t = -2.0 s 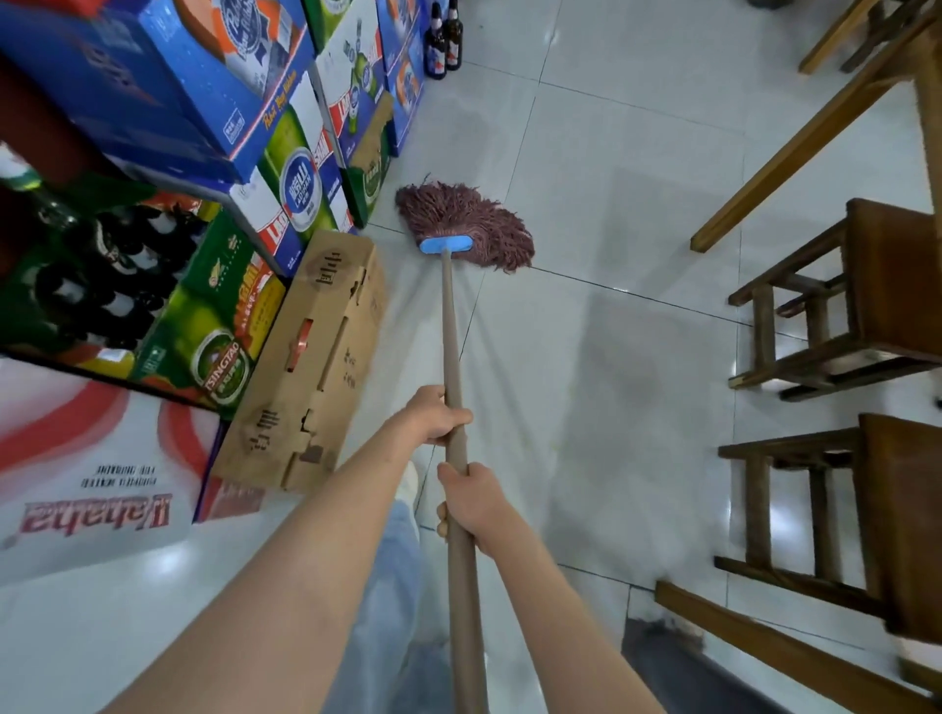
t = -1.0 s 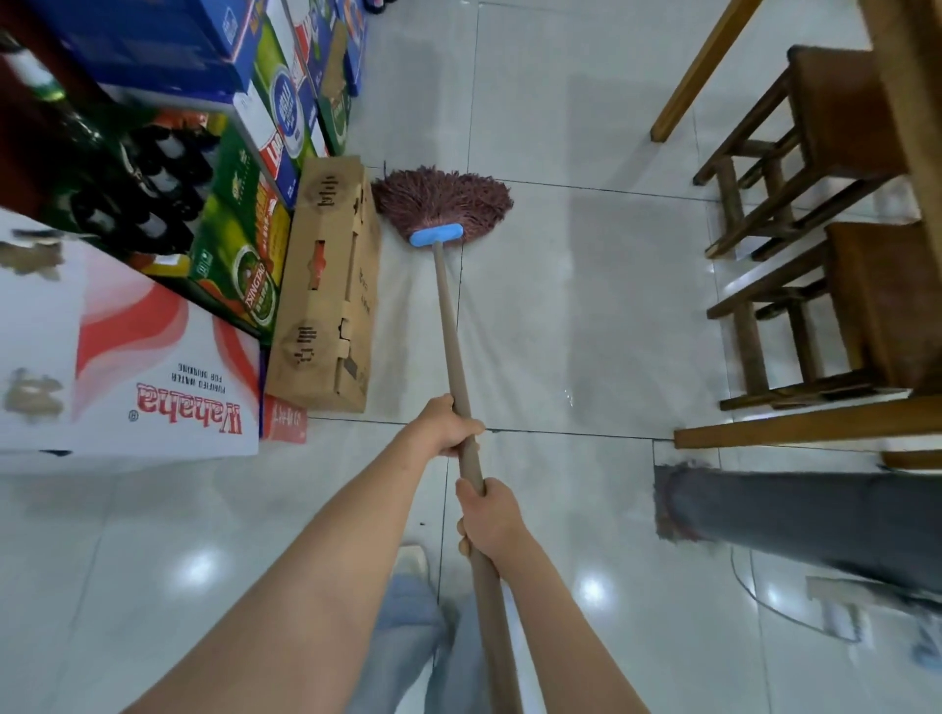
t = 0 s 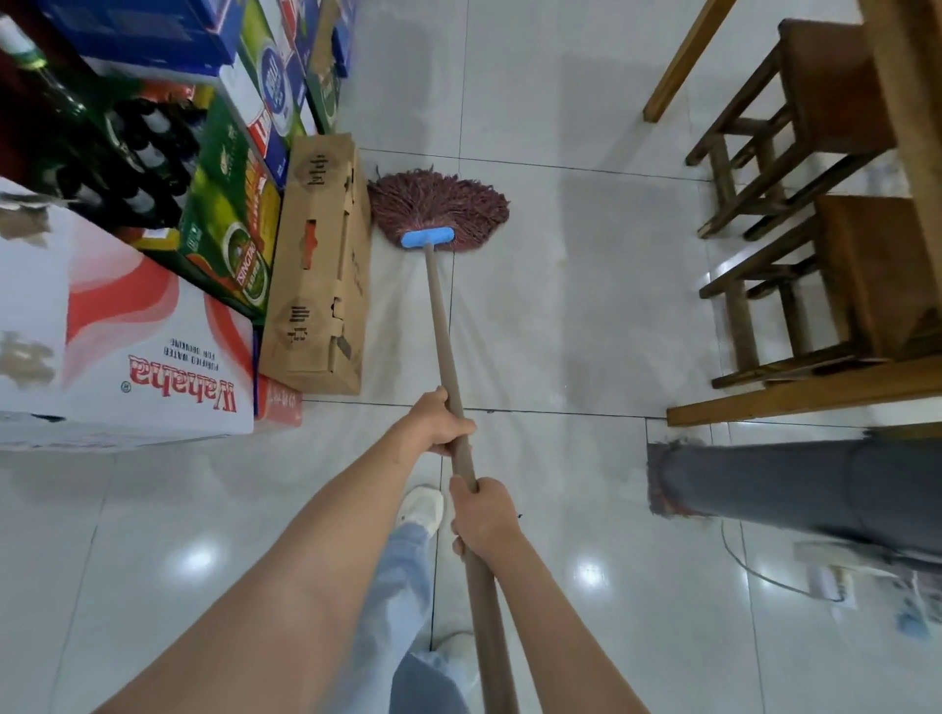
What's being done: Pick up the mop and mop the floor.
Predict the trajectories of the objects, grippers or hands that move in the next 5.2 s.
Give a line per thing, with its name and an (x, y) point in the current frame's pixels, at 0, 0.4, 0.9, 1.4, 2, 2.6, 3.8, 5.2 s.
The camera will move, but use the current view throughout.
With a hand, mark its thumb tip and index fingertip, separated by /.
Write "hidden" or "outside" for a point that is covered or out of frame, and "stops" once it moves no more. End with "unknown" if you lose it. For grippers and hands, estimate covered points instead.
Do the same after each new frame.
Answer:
string mop with maroon head and blue grip: (443, 339) (439, 266) (464, 300) (515, 383) (537, 479) (503, 512) (522, 529) (515, 547)
left hand: (470, 427)/(456, 404) (464, 341)/(450, 327) (496, 381)/(479, 366) (552, 467)/(531, 445) (569, 577)/(548, 546) (537, 612)/(494, 543) (556, 614)/(540, 589) (541, 623)/(524, 603)
right hand: (451, 476)/(457, 501) (446, 374)/(452, 392) (484, 424)/(491, 445) (552, 529)/(562, 549) (568, 668)/(581, 694) (519, 703)/outside (557, 709)/outside outside

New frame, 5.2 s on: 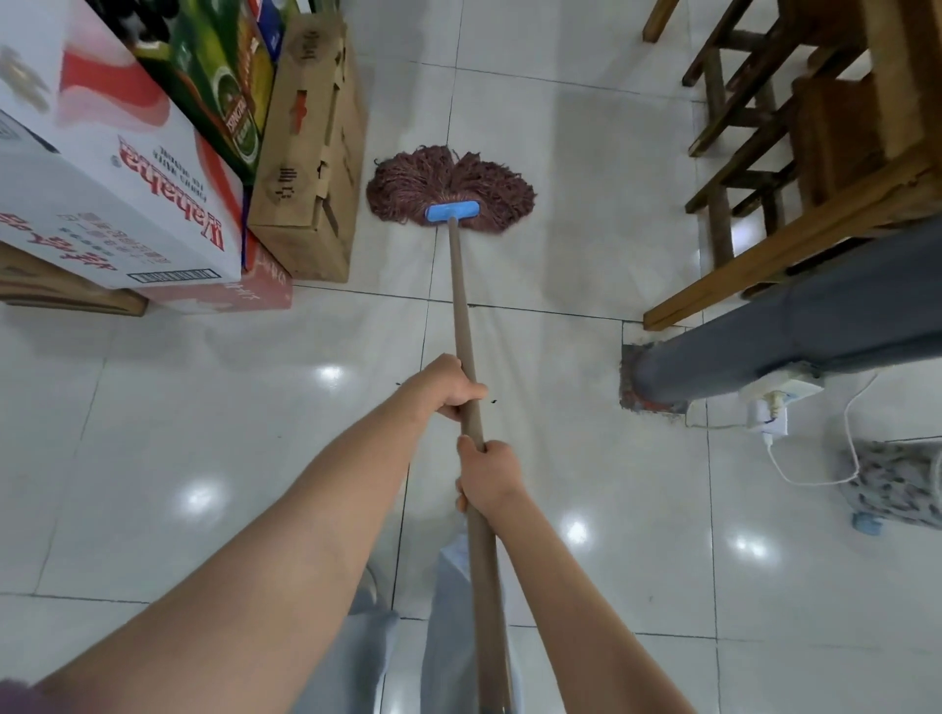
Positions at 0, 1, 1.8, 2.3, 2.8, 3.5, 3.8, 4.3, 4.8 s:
string mop with maroon head and blue grip: (461, 312) (465, 348) (356, 403) (257, 414) (319, 366) (470, 249) (448, 276) (353, 338) (303, 403)
left hand: (484, 395)/(473, 389) (487, 424)/(474, 416) (370, 483)/(372, 465) (253, 511)/(260, 489) (302, 460)/(303, 443) (460, 319)/(450, 306) (428, 367)/(425, 353) (345, 424)/(346, 408) (294, 494)/(291, 480)
right hand: (463, 439)/(467, 462) (470, 480)/(470, 507) (308, 555)/(297, 578) (146, 575)/(118, 609) (215, 509)/(199, 534) (415, 336)/(408, 350) (377, 393)/(370, 410) (264, 465)/(242, 484) (191, 542)/(157, 575)

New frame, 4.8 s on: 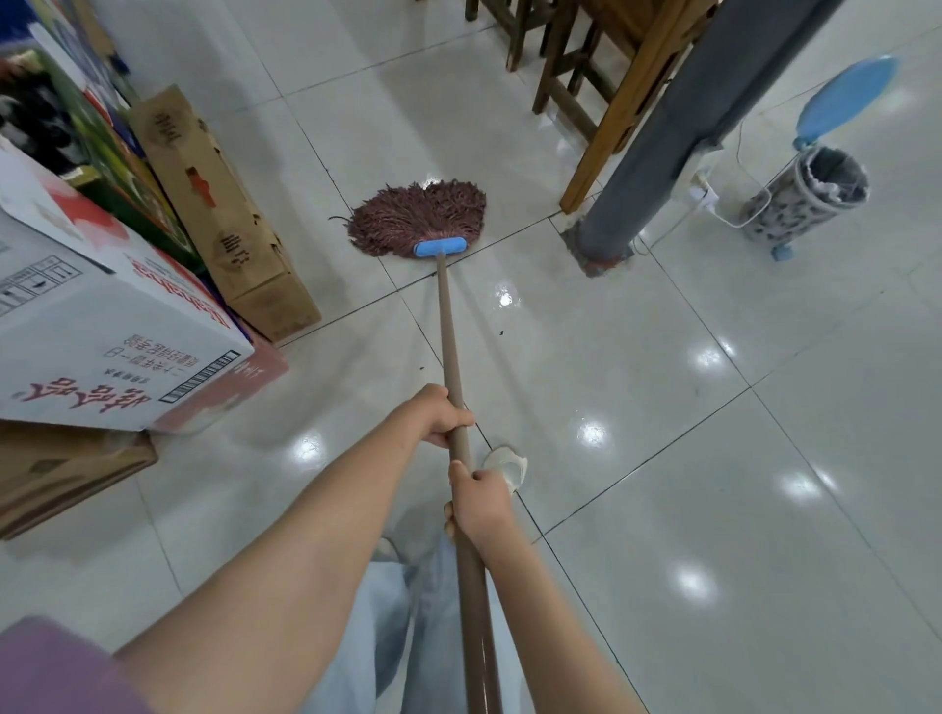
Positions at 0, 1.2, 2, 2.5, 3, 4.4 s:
string mop with maroon head and blue grip: (447, 339) (493, 122) outside outside outside outside
left hand: (472, 419)/(462, 413) (519, 190)/(516, 188) (481, 39)/(471, 56) outside outside outside
right hand: (453, 467)/(456, 491) (524, 194)/(535, 200) (487, 27)/(493, 35) outside outside outside

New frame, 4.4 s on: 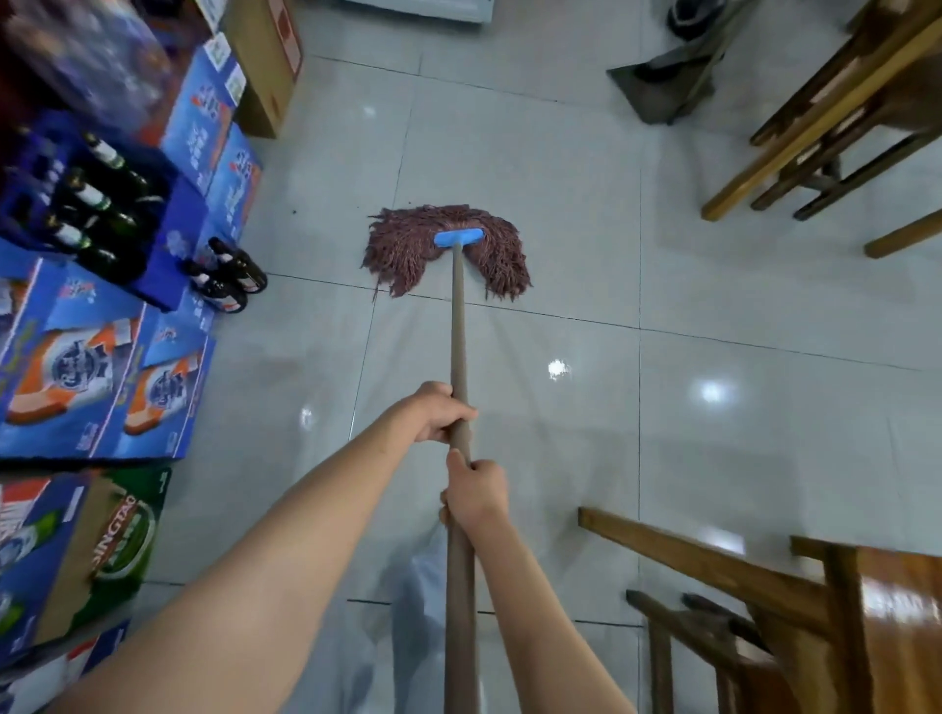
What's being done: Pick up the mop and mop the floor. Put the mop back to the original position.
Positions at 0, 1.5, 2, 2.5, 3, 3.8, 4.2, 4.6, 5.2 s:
string mop with maroon head and blue grip: (458, 331) outside outside outside outside outside outside outside outside
left hand: (473, 416)/(467, 407) (612, 50)/(592, 62) (630, 22)/(613, 36) (628, 15)/(605, 33) outside outside outside outside outside
right hand: (454, 455)/(453, 482) (612, 28)/(619, 31) (627, 2)/(632, 9) (656, 11)/(648, 36) outside outside outside outside outside

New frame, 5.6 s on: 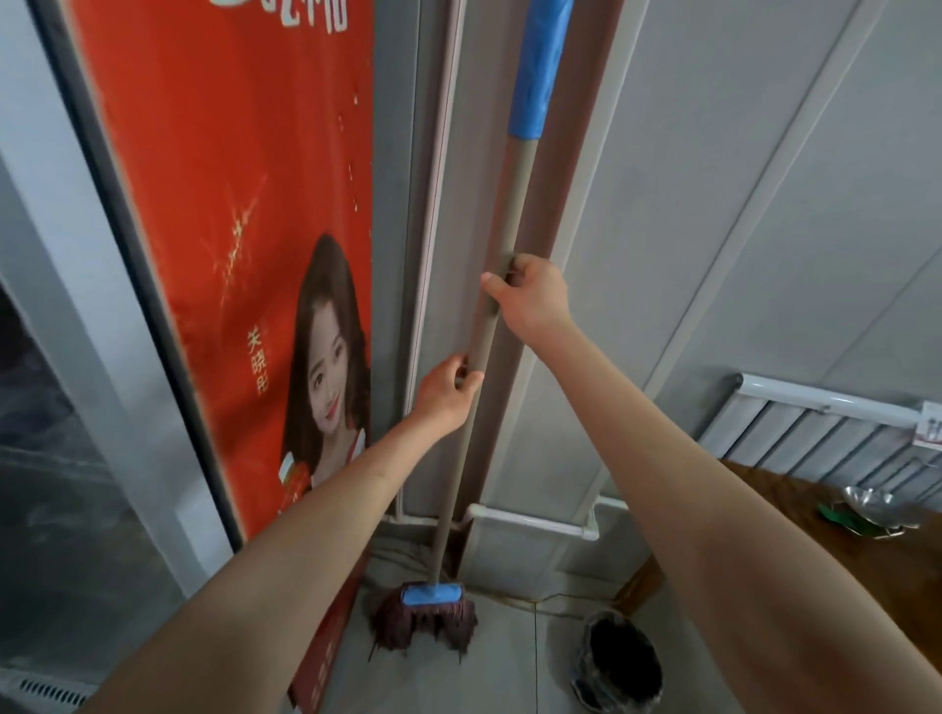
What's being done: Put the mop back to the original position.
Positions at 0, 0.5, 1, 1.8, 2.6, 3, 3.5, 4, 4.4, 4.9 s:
string mop with maroon head and blue grip: (467, 420) (468, 391) (448, 438) (458, 447) (459, 439) (459, 440) (465, 440) (454, 447) stops
left hand: (478, 368)/(474, 359) (475, 389)/(473, 382) (462, 415)/(458, 406) (470, 410)/(466, 408) (472, 394)/(467, 399) (473, 394)/(468, 397) (480, 387)/(470, 388) (459, 388)/(446, 378) (466, 428)/(458, 409) (547, 579)/(546, 542)
right hand: (483, 273)/(486, 277) (481, 313)/(484, 314) (463, 343)/(465, 342) (471, 334)/(474, 344) (476, 323)/(478, 331) (474, 325)/(476, 336) (478, 334)/(505, 328) (491, 367)/(516, 341) (522, 436)/(545, 396) (657, 671)/(684, 610)

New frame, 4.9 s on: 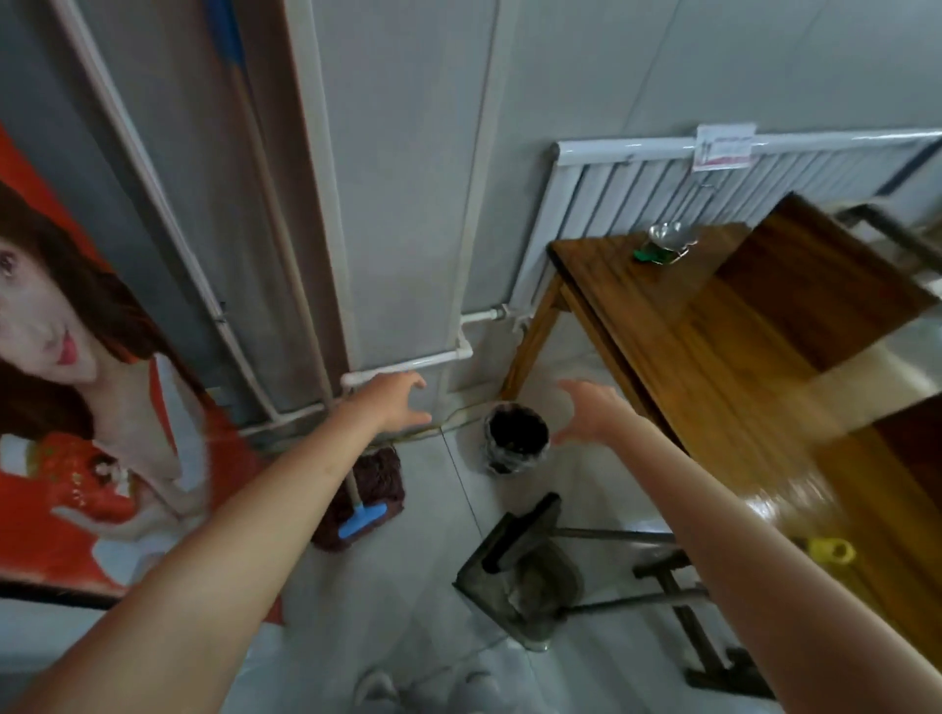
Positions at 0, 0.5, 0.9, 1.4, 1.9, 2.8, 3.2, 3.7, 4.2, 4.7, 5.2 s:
gray long-handled dustpan: (530, 589) (530, 589) (530, 589) (549, 599) (552, 604) (531, 611) (497, 598) (495, 596) (472, 591) (463, 558) (452, 536)
gray broom with yellow tip: (618, 536) (618, 536) (618, 536) (659, 522) (627, 522) (606, 539) (594, 554) (589, 544) (566, 528) (540, 491) (532, 464)
left hand: (433, 416)/(422, 383) (553, 499)/(536, 459) (633, 552)/(617, 507) (740, 596)/(702, 547) (799, 612)/(730, 573) (743, 630)/(699, 593) (682, 649)/(647, 633) (643, 622)/(611, 609) (566, 564)/(531, 557) (543, 489)/(518, 462) (487, 427)/(468, 405)
right hand: (547, 442)/(556, 384) (703, 544)/(693, 477) (767, 566)/(756, 502) (822, 589)/(787, 522) (824, 578)/(796, 529) (814, 547)/(800, 525) (789, 541)/(779, 519) (757, 511)/(751, 492) (698, 459)/(697, 443) (644, 408)/(642, 394) (599, 367)/(606, 359)

